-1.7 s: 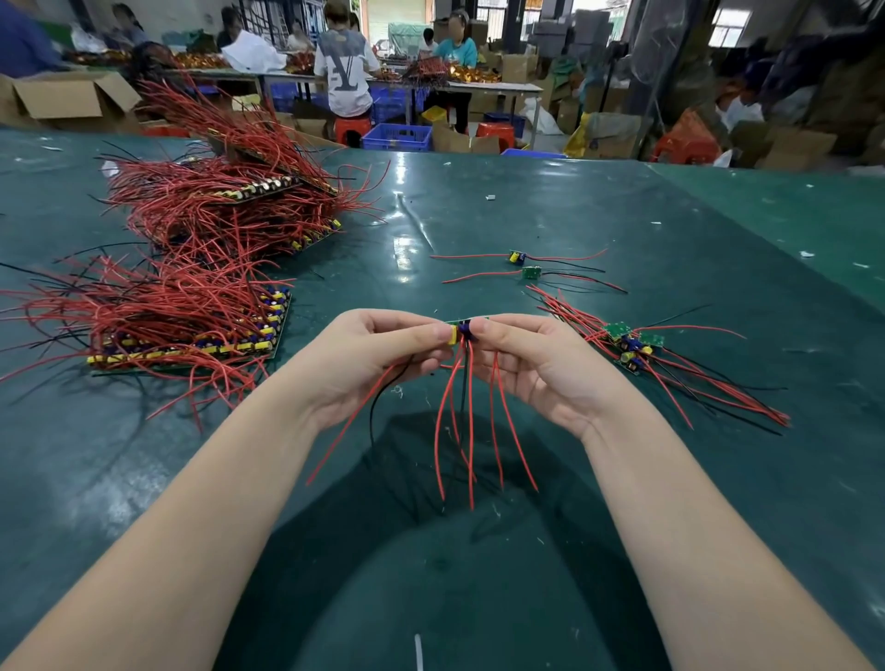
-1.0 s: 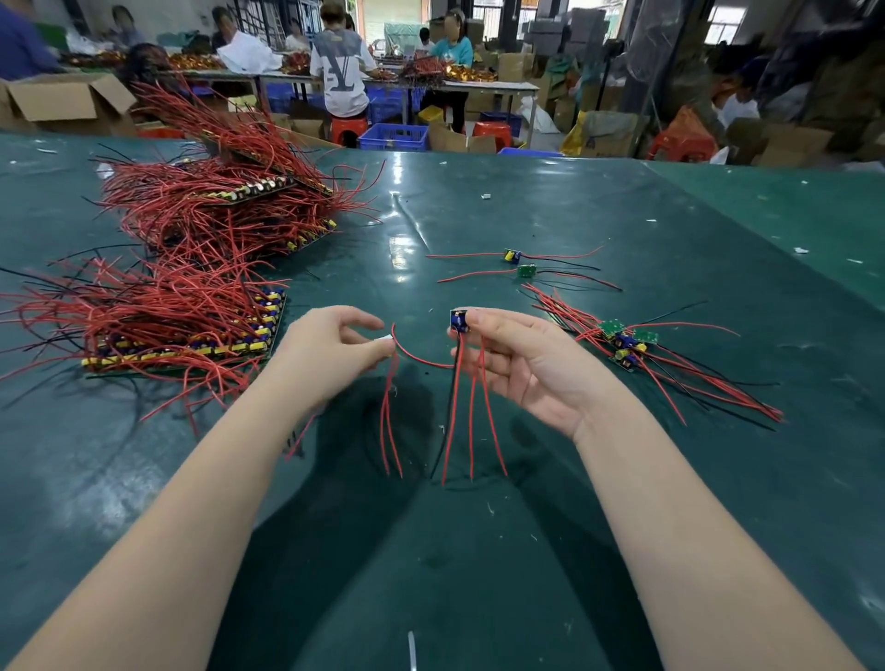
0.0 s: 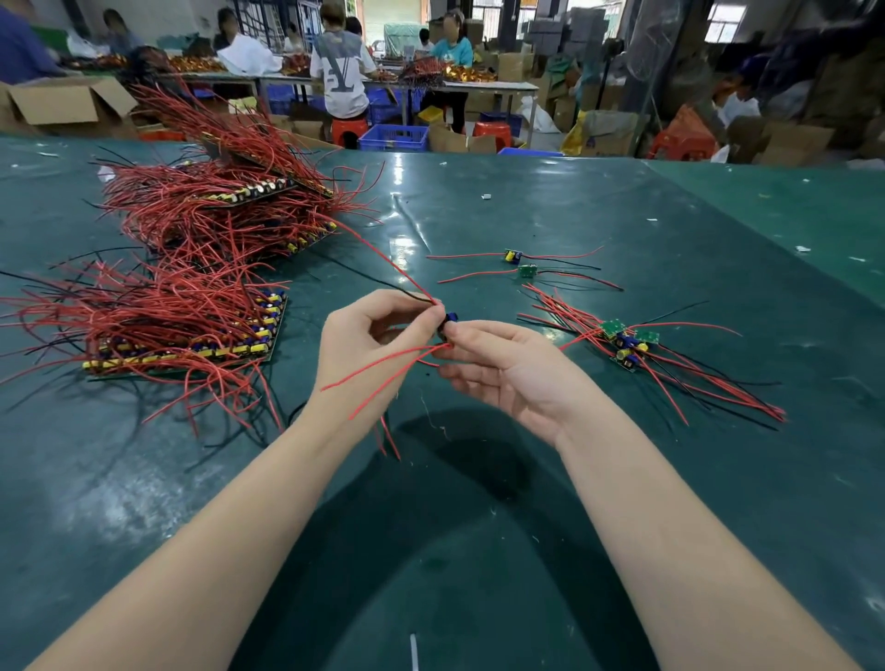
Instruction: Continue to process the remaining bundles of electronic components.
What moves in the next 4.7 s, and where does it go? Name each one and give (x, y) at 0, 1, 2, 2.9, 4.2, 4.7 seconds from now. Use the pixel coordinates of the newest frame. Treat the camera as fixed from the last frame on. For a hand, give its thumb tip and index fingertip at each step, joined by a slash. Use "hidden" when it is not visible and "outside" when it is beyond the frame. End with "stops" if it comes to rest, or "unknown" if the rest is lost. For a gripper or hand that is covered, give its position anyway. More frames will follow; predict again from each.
small circuit board with red and black wires: (449, 321) (443, 331) (462, 313) (442, 329) (436, 346) (428, 352)
left hand: (437, 309)/(441, 307) (428, 325)/(440, 319) (400, 313)/(405, 282) (425, 315)/(439, 312) (398, 306)/(416, 301) (377, 294)/(390, 291)
right hand: (442, 330)/(437, 338) (435, 345)/(439, 346) (451, 319)/(450, 331) (433, 337)/(434, 344) (426, 355)/(427, 362) (421, 363)/(420, 368)

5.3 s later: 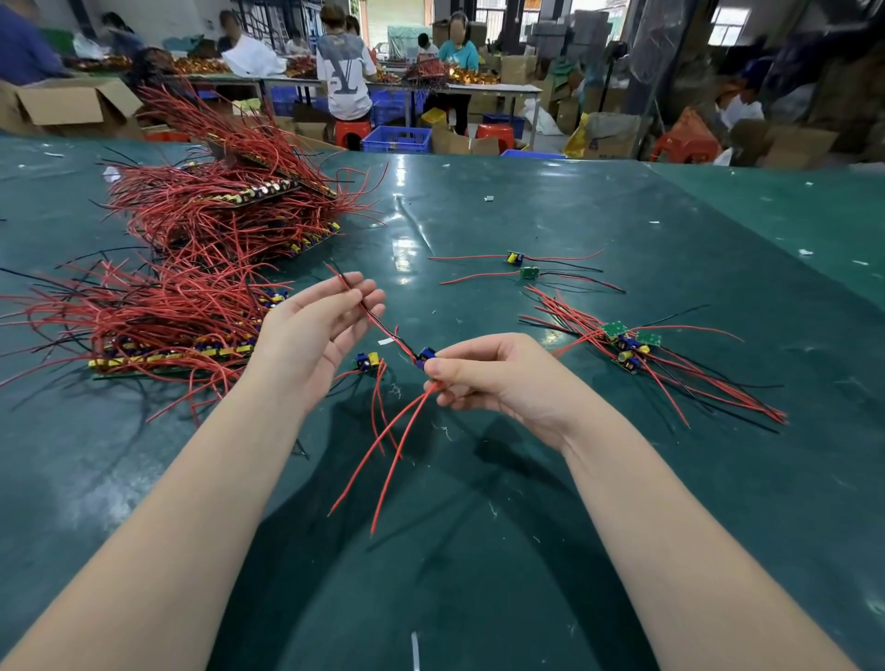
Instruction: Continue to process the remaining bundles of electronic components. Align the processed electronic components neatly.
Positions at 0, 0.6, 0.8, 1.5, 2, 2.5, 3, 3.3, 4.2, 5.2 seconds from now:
small circuit board with red and black wires: (425, 357) (415, 358) (425, 356) (436, 340) (432, 344) (434, 331) (439, 336) (457, 316) (468, 317) (473, 307)
left hand: (356, 296)/(361, 281) (355, 293)/(363, 292) (339, 281)/(350, 280) (408, 310)/(417, 302) (423, 335)/(427, 310) (419, 322)/(418, 308) (408, 314)/(427, 321) (441, 339)/(456, 372) (437, 339)/(454, 350) (439, 334)/(457, 334)
right hand: (423, 370)/(421, 375) (419, 374)/(409, 375) (426, 370)/(420, 373) (429, 352)/(429, 356) (424, 357)/(425, 362) (430, 341)/(426, 349) (435, 342)/(431, 343) (450, 327)/(451, 316) (457, 316)/(460, 325) (463, 307)/(463, 311)

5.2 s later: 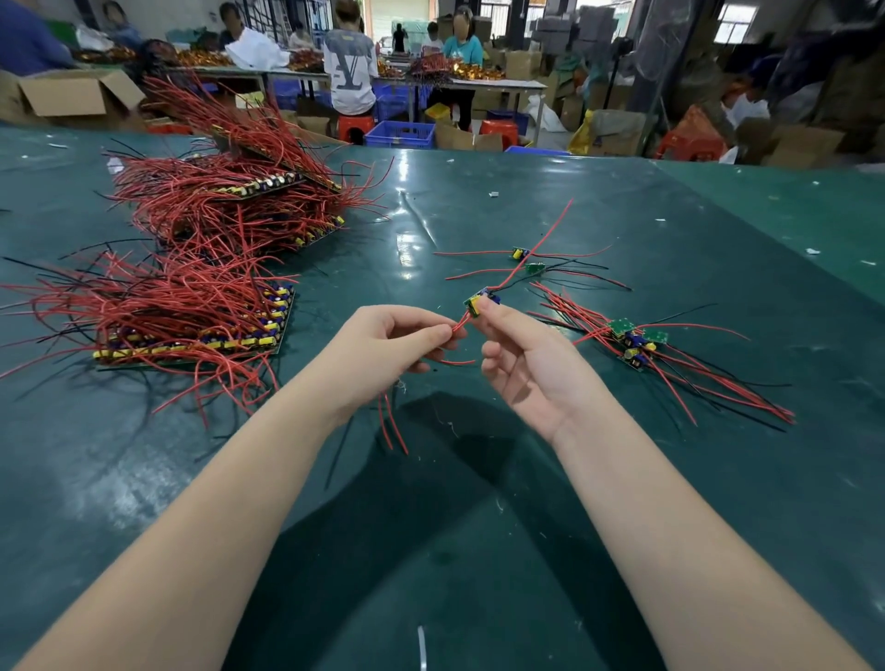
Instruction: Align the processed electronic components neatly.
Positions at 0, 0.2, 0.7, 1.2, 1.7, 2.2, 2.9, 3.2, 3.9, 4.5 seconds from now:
small circuit board with red and black wires: (481, 303) (481, 298) (478, 297) (470, 305) (476, 300) (481, 301) (487, 304) (487, 299) (520, 294) (542, 285)
left hand: (447, 330)/(465, 330) (445, 321)/(462, 316) (446, 311)/(456, 311) (443, 326)/(446, 326) (443, 307)/(449, 308) (446, 313)/(452, 315) (446, 318)/(463, 339) (437, 322)/(452, 342) (436, 313)/(449, 335) (413, 287)/(424, 306)
right hand: (472, 303)/(471, 307) (477, 298)/(482, 302) (471, 300)/(469, 304) (457, 311)/(461, 316) (462, 305)/(465, 306) (467, 304)/(468, 306) (477, 306)/(480, 309) (476, 300)/(485, 308) (507, 296)/(513, 304) (531, 283)/(539, 292)

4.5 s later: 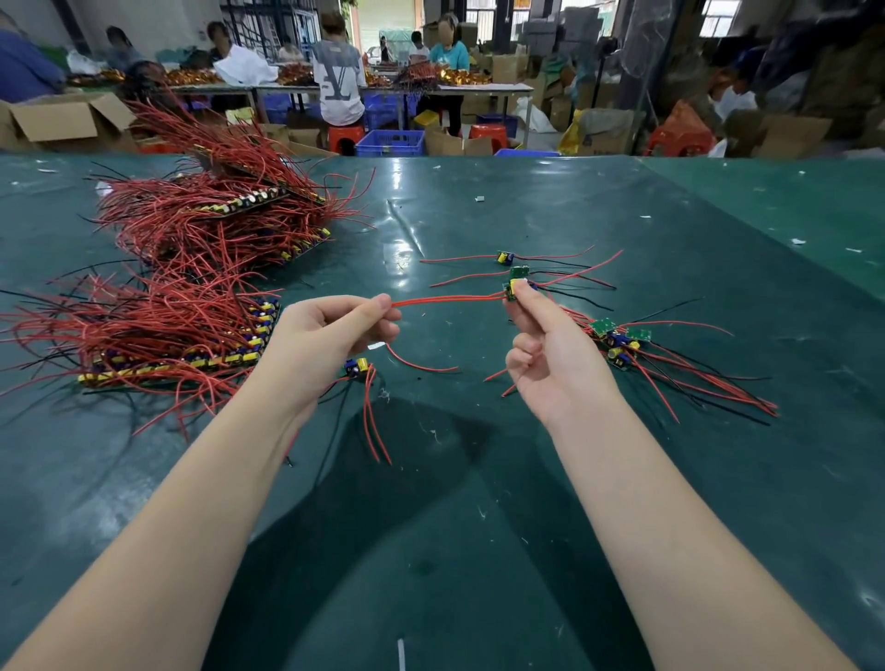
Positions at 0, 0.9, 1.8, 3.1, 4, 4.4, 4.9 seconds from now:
small circuit board with red and black wires: (516, 288) (484, 283) (423, 315) (430, 319) stops
left hand: (387, 296)/(398, 314) (364, 274)/(387, 274) (388, 297)/(405, 293) (420, 318)/(432, 318) (422, 317)/(425, 310) (427, 320)/(427, 304) (420, 318)/(425, 307)
right hand: (507, 286)/(514, 295) (477, 288)/(479, 293) (436, 307)/(432, 308) (454, 313)/(455, 310) (465, 308)/(462, 306) (460, 309)/(465, 304) (458, 310)/(461, 307)

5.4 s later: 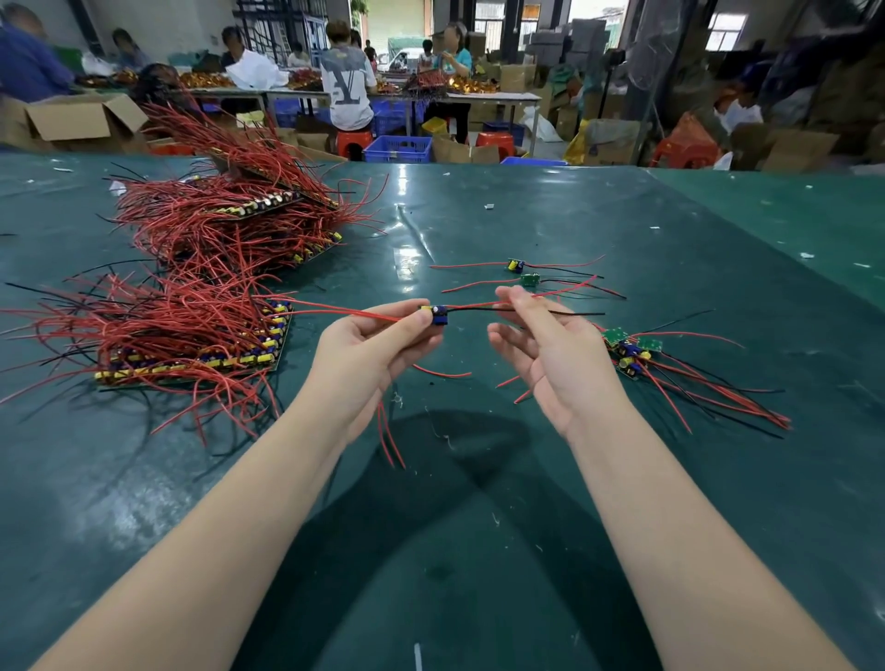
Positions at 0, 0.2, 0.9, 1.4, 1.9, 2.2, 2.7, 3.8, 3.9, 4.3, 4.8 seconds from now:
small circuit board with red and black wires: (437, 315) (435, 316) (434, 327) (425, 322) (421, 317) (424, 314) (413, 313) (405, 300) (408, 301) (406, 303) (400, 303)
left hand: (420, 319)/(428, 310) (418, 318)/(426, 309) (428, 327)/(426, 316) (413, 321)/(418, 318) (408, 316)/(414, 314) (411, 312)/(417, 308) (401, 311)/(408, 308) (402, 295)/(415, 303) (405, 296)/(419, 304) (406, 303)/(418, 309) (400, 297)/(412, 304)
right hand: (509, 290)/(500, 294) (501, 305)/(509, 300) (507, 312)/(505, 309) (524, 286)/(518, 296) (547, 289)/(525, 297) (543, 302)/(537, 302) (544, 296)/(536, 302) (525, 303)/(519, 310) (522, 306)/(518, 315) (525, 306)/(524, 315) (536, 291)/(527, 299)

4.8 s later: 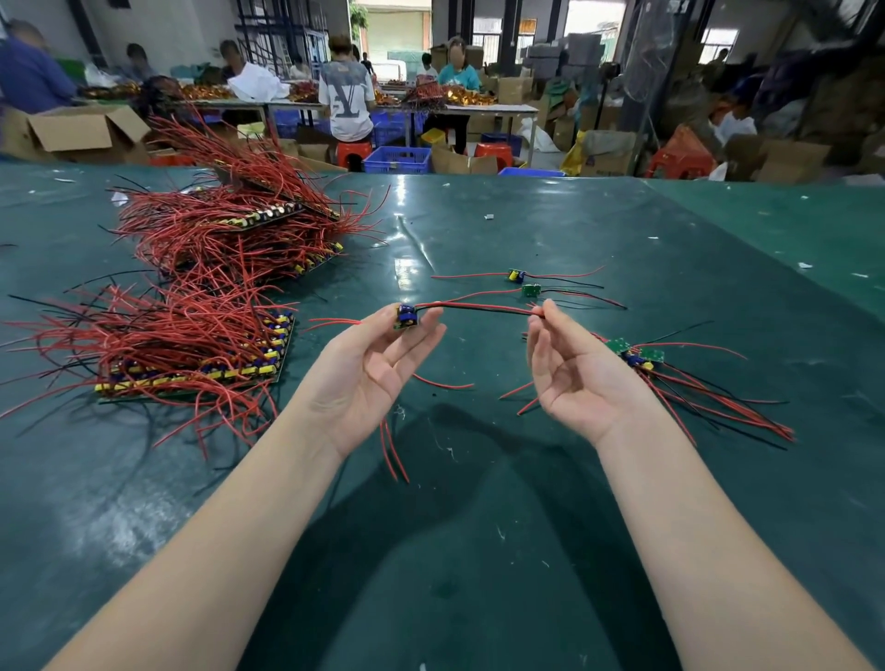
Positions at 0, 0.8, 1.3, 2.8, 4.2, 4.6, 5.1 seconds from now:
small circuit board with red and black wires: (407, 315) (453, 336) (467, 343) (631, 339) stops
small circuit board with red and black wires: hidden hidden hidden hidden (410, 379) (433, 367) (445, 365)
left hand: (406, 310)/(419, 317) (441, 335)/(448, 325) (397, 313)/(413, 299) (395, 333)/(419, 331) (416, 382)/(420, 378) (440, 379)/(446, 364) (451, 383)/(450, 360)
right hand: (542, 303)/(533, 312) (473, 333)/(469, 316) (469, 346)/(478, 335) (647, 355)/(626, 327) (485, 392)/(434, 363) (453, 375)/(433, 358) (463, 351)/(461, 346)

